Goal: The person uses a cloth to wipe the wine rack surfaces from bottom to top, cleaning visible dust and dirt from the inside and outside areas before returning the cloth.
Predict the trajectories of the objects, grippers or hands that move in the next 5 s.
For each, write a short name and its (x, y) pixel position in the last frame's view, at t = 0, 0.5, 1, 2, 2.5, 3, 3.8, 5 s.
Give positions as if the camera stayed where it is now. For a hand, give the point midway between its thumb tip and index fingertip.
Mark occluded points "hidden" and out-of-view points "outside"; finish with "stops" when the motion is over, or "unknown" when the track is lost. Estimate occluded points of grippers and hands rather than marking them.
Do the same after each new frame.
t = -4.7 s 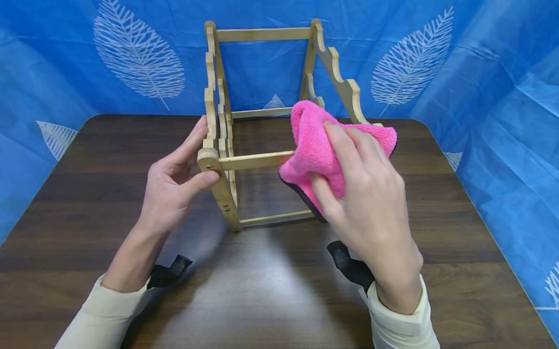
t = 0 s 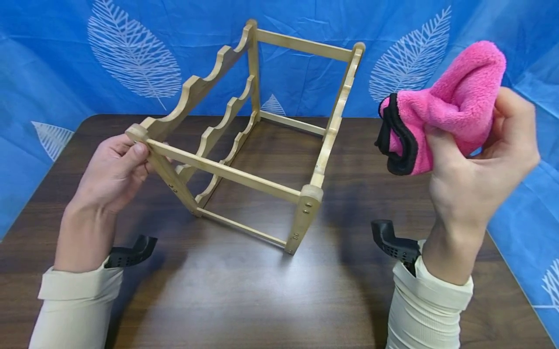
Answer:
wooden wine rack: (256, 142) (252, 139) (252, 139) (268, 139) (276, 140) (290, 131) (280, 124) (282, 120)
pink cloth with black trim: (443, 111) (441, 112) (422, 114) (409, 116) (423, 119) (420, 120) (415, 120) (365, 131)
right hand: (460, 99) (455, 97) (435, 98) (419, 100) (438, 103) unknown

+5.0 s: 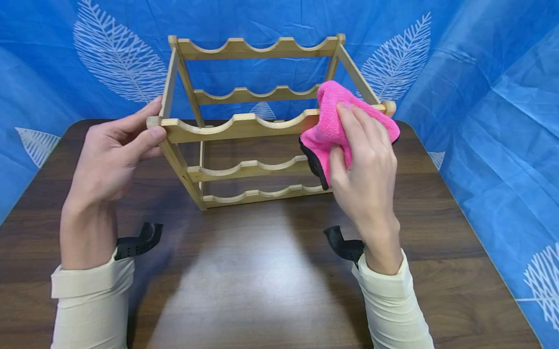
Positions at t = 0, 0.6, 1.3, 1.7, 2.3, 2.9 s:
pink cloth with black trim: (344, 131) (302, 139) (286, 150) (291, 172) (302, 216) (306, 240)
right hand: (337, 125) (288, 143) (276, 151) (287, 173) (296, 215) (290, 237)

